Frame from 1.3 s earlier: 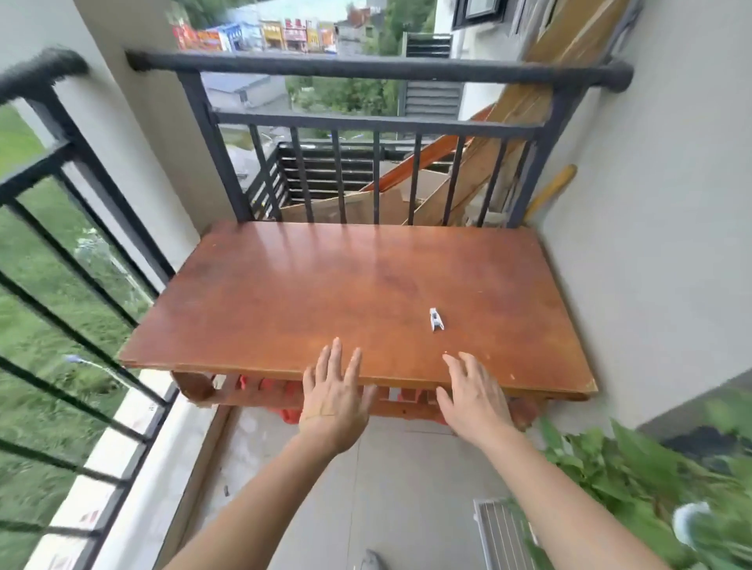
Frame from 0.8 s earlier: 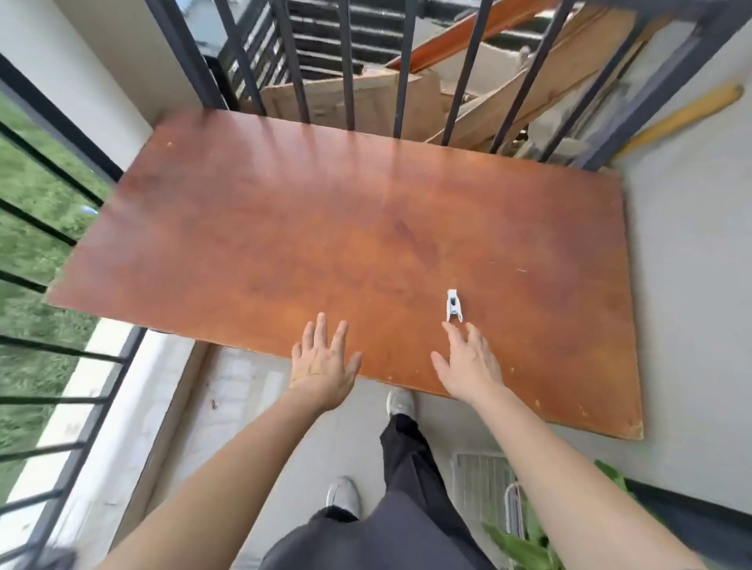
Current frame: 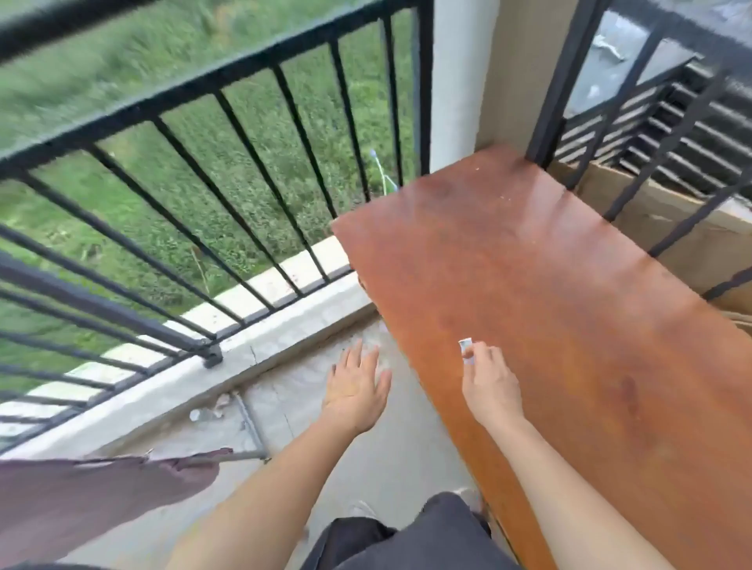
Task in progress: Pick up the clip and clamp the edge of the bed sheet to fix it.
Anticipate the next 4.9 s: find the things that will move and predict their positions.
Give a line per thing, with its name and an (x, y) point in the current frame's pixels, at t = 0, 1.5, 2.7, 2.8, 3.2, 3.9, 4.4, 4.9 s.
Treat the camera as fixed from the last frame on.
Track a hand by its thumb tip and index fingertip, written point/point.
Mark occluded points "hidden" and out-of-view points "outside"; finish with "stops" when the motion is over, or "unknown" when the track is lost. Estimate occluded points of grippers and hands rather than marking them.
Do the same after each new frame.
light gray plastic clip: (466, 348) outside outside outside outside outside outside outside
pink patterned bed sheet: (82, 503) (82, 503) (82, 503) (82, 503) (82, 503) (82, 503) outside outside
left hand: (386, 369)/(376, 348) outside unknown
right hand: (472, 366)/(468, 359) outside outside outside outside outside outside outside

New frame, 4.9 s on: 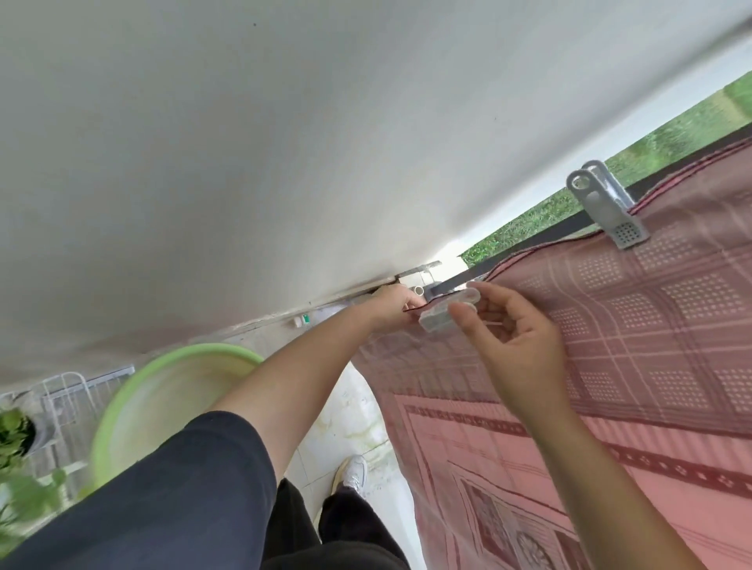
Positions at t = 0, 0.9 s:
light gray plastic clip: (448, 310) (387, 266)
pink patterned bed sheet: (599, 382) (475, 390)
left hand: (422, 317)/(415, 323) (392, 332)/(392, 329)
right hand: (456, 306)/(464, 285) (374, 254)/(391, 257)

